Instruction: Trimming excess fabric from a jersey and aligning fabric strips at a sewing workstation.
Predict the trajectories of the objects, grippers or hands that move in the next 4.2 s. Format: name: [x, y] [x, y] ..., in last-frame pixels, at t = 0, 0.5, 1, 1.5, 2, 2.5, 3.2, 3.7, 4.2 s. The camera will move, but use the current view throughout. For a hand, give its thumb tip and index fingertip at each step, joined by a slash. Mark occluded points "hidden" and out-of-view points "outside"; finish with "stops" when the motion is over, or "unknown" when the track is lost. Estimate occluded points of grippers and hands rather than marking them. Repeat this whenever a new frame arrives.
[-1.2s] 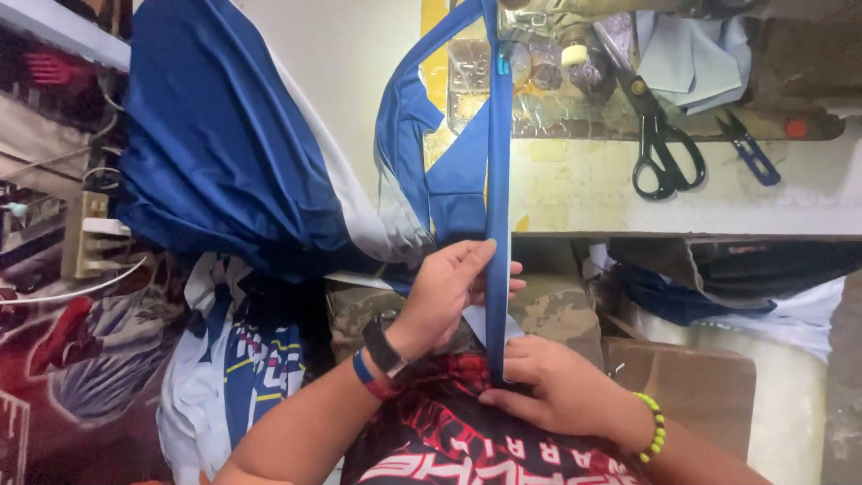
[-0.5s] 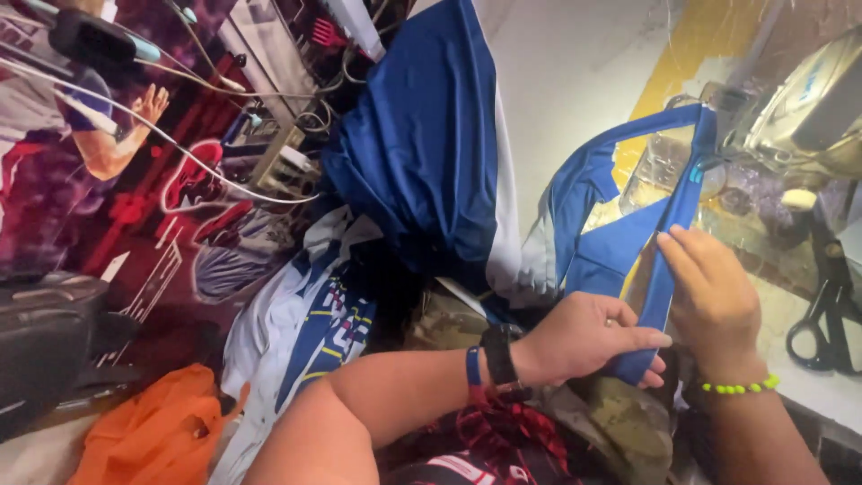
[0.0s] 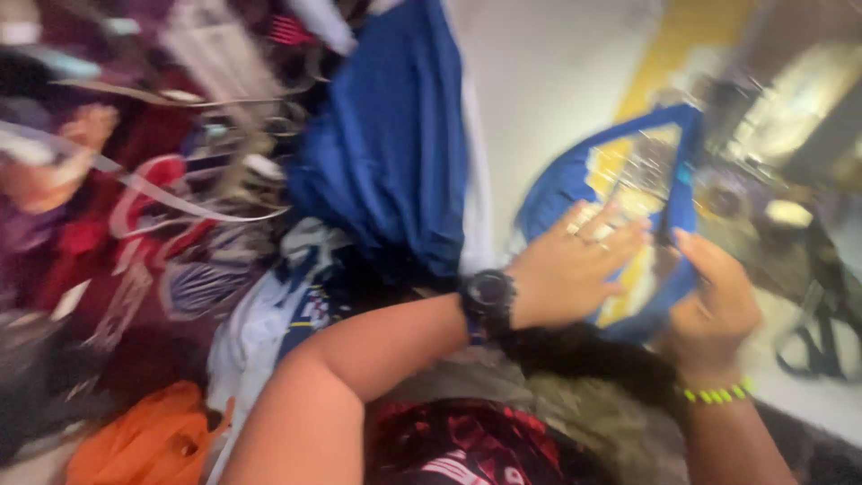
blue fabric collar strip: [681, 229] [664, 228] [670, 222] [674, 224] [672, 223] [672, 222] [661, 219] [665, 218] [665, 239]
blue and white jersey: [404, 155] [418, 149] [422, 148] [418, 147] [415, 146] [415, 146] [396, 157] [399, 158] [417, 152]
left hand: [623, 290]/[646, 239] [632, 264]/[645, 231] [629, 263]/[637, 238] [622, 258]/[641, 224] [619, 253]/[642, 214] [618, 252]/[642, 214] [633, 259]/[646, 217] [643, 252]/[649, 218] [631, 284]/[637, 235]
right hand: [695, 264]/[683, 245] [660, 280]/[642, 254] [662, 270]/[647, 246] [665, 273]/[648, 250] [661, 277]/[646, 250] [662, 276]/[644, 250] [660, 281]/[641, 251] [669, 261]/[651, 251] [668, 267]/[649, 252]

